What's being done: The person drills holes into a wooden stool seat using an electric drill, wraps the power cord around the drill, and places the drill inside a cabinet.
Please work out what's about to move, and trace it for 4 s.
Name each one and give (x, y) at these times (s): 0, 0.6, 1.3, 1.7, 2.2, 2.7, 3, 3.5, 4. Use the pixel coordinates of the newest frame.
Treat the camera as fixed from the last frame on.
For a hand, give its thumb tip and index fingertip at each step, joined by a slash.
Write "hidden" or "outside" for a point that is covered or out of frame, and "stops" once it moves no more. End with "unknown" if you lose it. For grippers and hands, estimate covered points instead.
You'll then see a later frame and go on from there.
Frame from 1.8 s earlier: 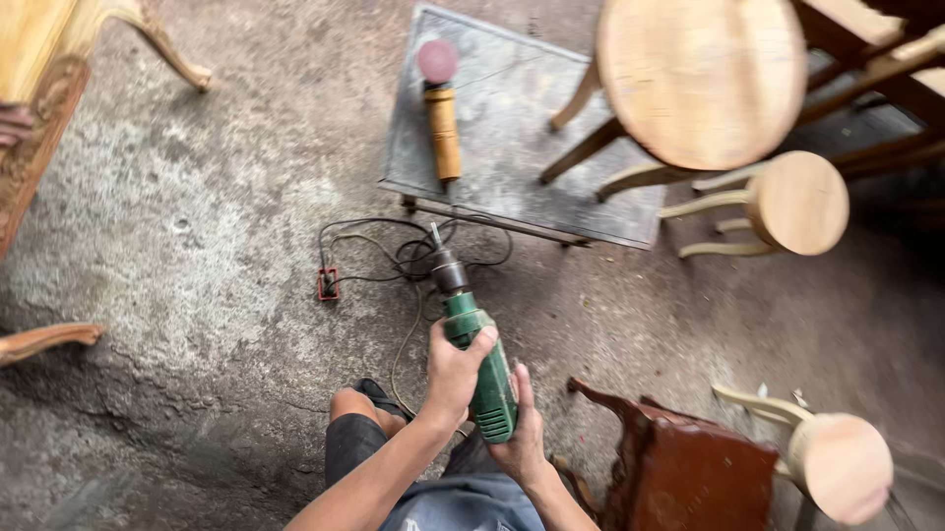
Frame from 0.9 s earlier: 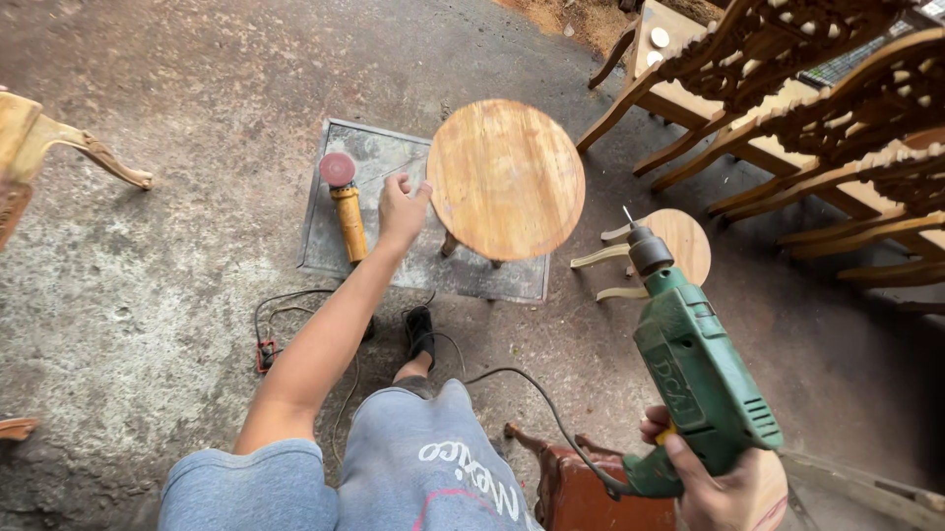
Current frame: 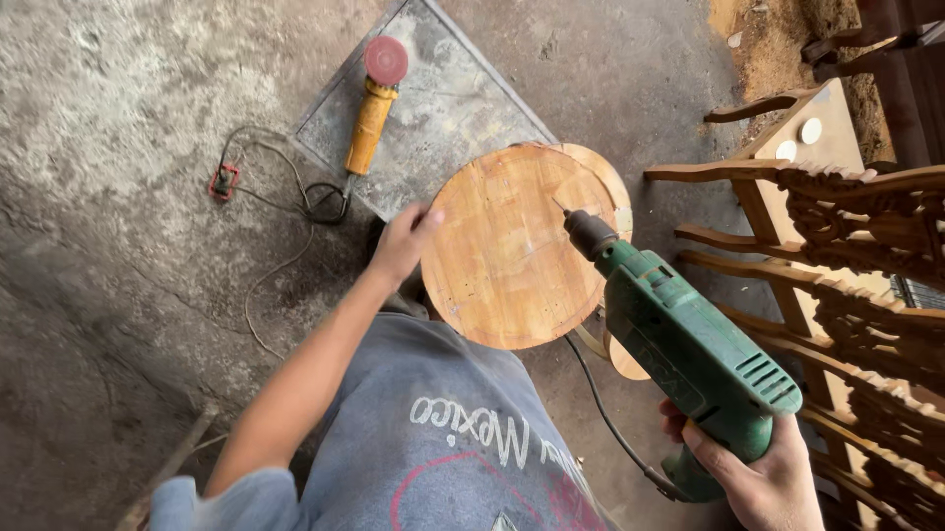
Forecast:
green corded electric drill: (684, 339) (629, 307) (667, 364) (638, 348) (575, 295) (572, 293) (563, 282) (568, 284) (557, 275)
round wooden stool seat: (518, 245) (517, 230) (525, 236) (515, 236) (515, 225) stops
left hand: (437, 212)/(442, 214) (454, 213)/(452, 202) (468, 213)/(464, 198) (457, 199)/(454, 200) (460, 228)/(453, 210) (461, 229)/(452, 206) (457, 228)/(451, 209) (470, 241)/(451, 207) (470, 239)/(450, 212)
right hand: (692, 426)/(715, 376) (648, 394)/(670, 339) (667, 448)/(700, 394) (645, 432)/(674, 384) (592, 376)/(620, 321) (597, 383)/(633, 294) (587, 371)/(623, 275) (594, 373)/(635, 274) (585, 358)/(622, 262)

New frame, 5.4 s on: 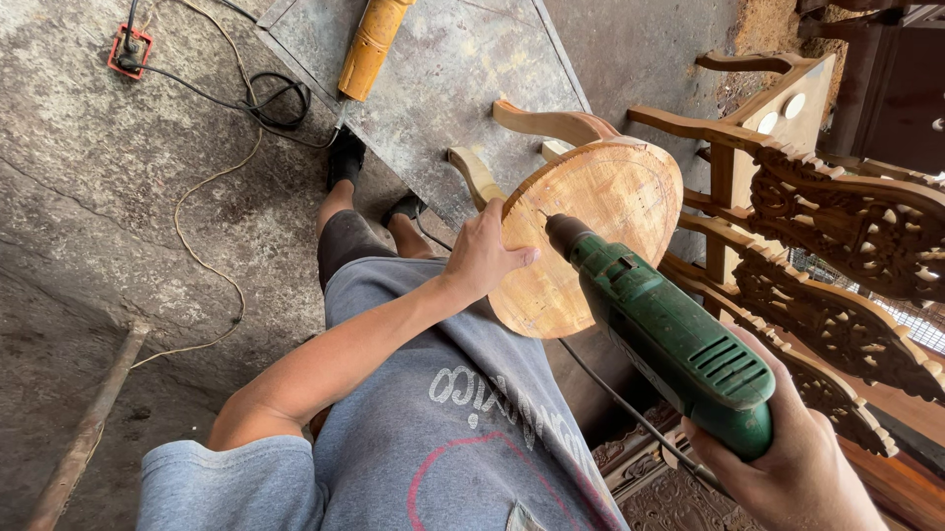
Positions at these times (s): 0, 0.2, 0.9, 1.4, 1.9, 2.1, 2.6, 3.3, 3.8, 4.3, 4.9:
green corded electric drill: (659, 330) (660, 329) (659, 325) (647, 316) (652, 322) (666, 327) (707, 364) (729, 353) (841, 477) (717, 380) (678, 329)
round wooden stool seat: (580, 239) (579, 239) (579, 237) (579, 237) (583, 243) (585, 244) (586, 241) (586, 231) (464, 78) (579, 239) (569, 233)
left hand: (538, 252)/(511, 221) (537, 251)/(512, 221) (537, 251)/(509, 221) (538, 251)/(510, 221) (542, 255)/(510, 225) (542, 254)/(511, 223) (540, 244)/(515, 206) (535, 234)/(517, 186) (398, 155)/(335, 68) (532, 223)/(515, 186) (521, 235)/(502, 198)
right hand: (695, 428)/(736, 328) (696, 426)/(735, 328) (689, 423)/(733, 324) (680, 405)/(719, 310) (693, 424)/(729, 319) (706, 433)/(746, 342) (728, 473)/(750, 408) (737, 461)/(763, 405) outside/(830, 508) (722, 476)/(754, 421) (706, 432)/(722, 374)

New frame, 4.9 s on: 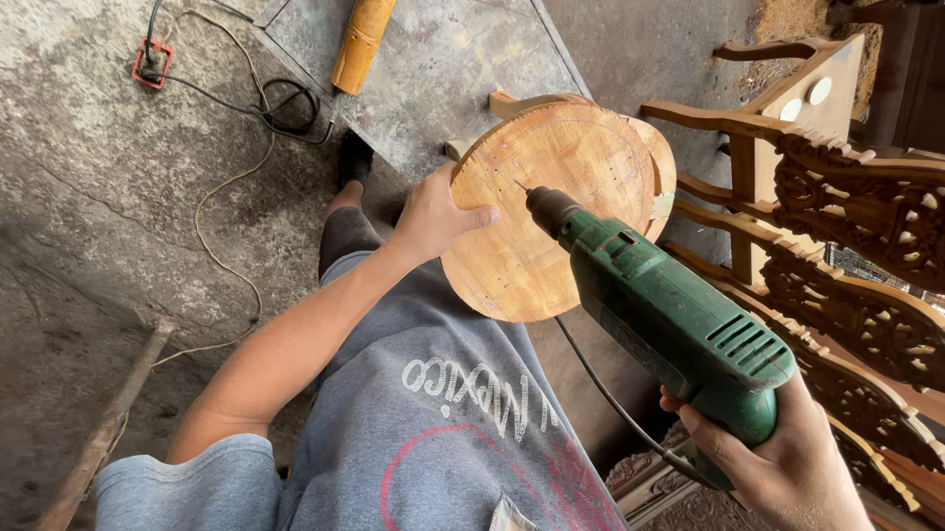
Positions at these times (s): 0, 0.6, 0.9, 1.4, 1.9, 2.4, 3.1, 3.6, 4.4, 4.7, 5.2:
green corded electric drill: (660, 307) (650, 298) (650, 298) (650, 297) (639, 299) (635, 296) (633, 295) (640, 294) (628, 280) (680, 325) (830, 436)
round wooden stool seat: (548, 211) (545, 209) (546, 209) (546, 209) (546, 209) (545, 207) (544, 207) (542, 203) (547, 205) (550, 211) (282, 61)
left hand: (496, 214)/(478, 178) (497, 213)/(477, 180) (497, 213)/(477, 181) (497, 211)/(477, 179) (498, 211)/(474, 182) (498, 211)/(472, 186) (498, 211)/(472, 186) (499, 210)/(470, 186) (501, 210)/(474, 179) (503, 214)/(478, 182) (194, 151)/(154, 82)
right hand: (690, 417)/(709, 354) (680, 404)/(699, 341) (679, 407)/(698, 346) (681, 406)/(703, 349) (671, 404)/(725, 320) (666, 403)/(721, 304) (664, 406)/(726, 292) (668, 397)/(724, 307) (670, 384)/(720, 285) (706, 427)/(750, 338) (776, 513)/(799, 468)

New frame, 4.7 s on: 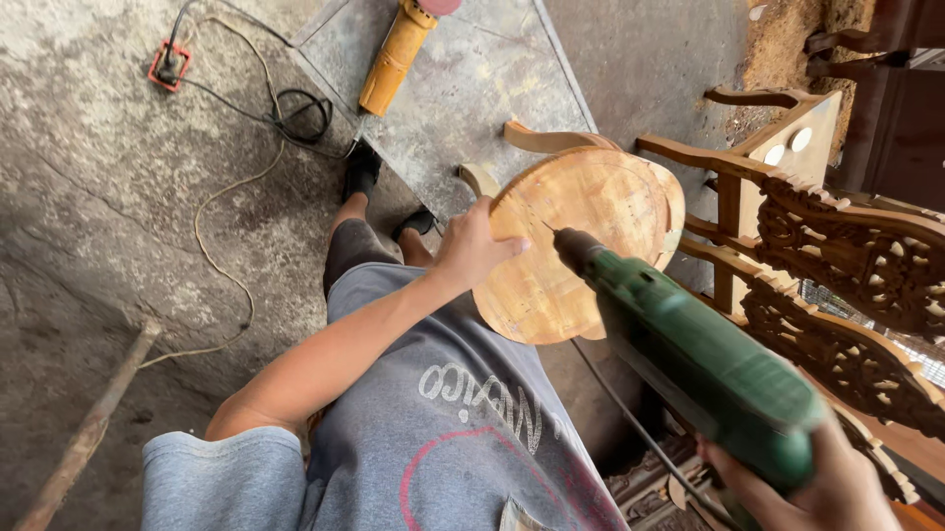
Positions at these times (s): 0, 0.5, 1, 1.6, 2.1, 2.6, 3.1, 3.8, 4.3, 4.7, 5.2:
green corded electric drill: (691, 358) (818, 466) (788, 479) (766, 470) (721, 409) (735, 363) (743, 357) (747, 356) (742, 349) stops
round wooden stool seat: (571, 245) (358, 103) (611, 287) (576, 281) (618, 302) (627, 273) (623, 270) (618, 272) stops
left hand: (528, 245)/(504, 212) (280, 181)/(243, 116) (566, 279)/(550, 235) (529, 267)/(502, 252) (613, 261)/(637, 216) (624, 255)/(666, 195) (618, 254)/(656, 190) (610, 281)/(645, 192) stops
right hand: (714, 454)/(754, 374) outside/(789, 494) outside/(779, 507) (744, 514)/(768, 492) (711, 476)/(730, 441) (736, 438)/(754, 404) (745, 430)/(760, 396) (751, 431)/(767, 394) (750, 425)/(775, 395) (749, 424)/(783, 383) (752, 423)/(794, 374)

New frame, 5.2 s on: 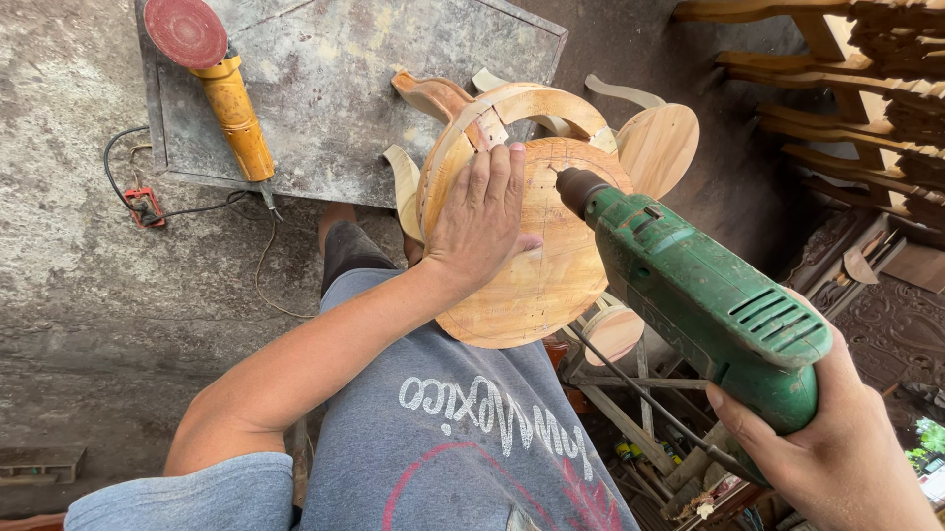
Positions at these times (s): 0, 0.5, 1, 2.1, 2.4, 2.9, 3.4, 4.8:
green corded electric drill: (694, 286) (692, 284) (689, 281) (679, 266) (685, 266) (746, 314) (719, 298) (713, 292)
right hand: (721, 397)/(779, 301) (719, 401)/(780, 295) (717, 397)/(773, 290) (703, 375)/(763, 281) (717, 386)/(764, 300) (761, 428)/(805, 360) (737, 401)/(779, 334) (727, 393)/(770, 319)

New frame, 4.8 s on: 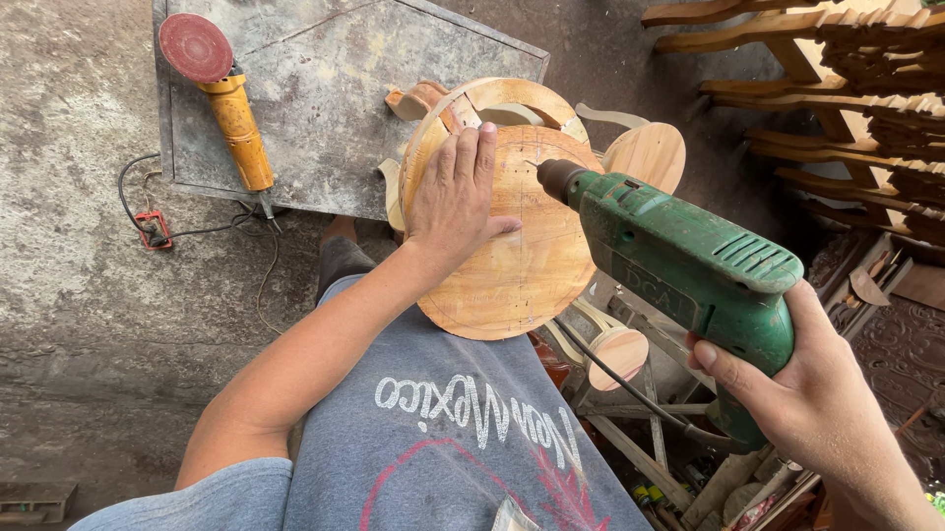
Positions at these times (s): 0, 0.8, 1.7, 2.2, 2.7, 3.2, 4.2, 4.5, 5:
green corded electric drill: (678, 255) (666, 252) (670, 256) (666, 256) (657, 249) (648, 239) (740, 285) (718, 309) (756, 351)
left hand: (519, 232)/(482, 126) (518, 231)/(483, 129) (516, 228)/(485, 131) (515, 229)/(483, 132) (514, 227)/(484, 129) (514, 227)/(484, 129) (512, 214)/(499, 114) (522, 184)/(510, 128) (496, 126)/(475, 134)
right hand: (697, 351)/(735, 279) (694, 354)/(733, 282) (706, 364)/(746, 260) (698, 361)/(742, 258) (687, 352)/(734, 247) (675, 337)/(721, 238) (748, 383)/(786, 329) (718, 384)/(753, 335) (751, 414)/(771, 381)

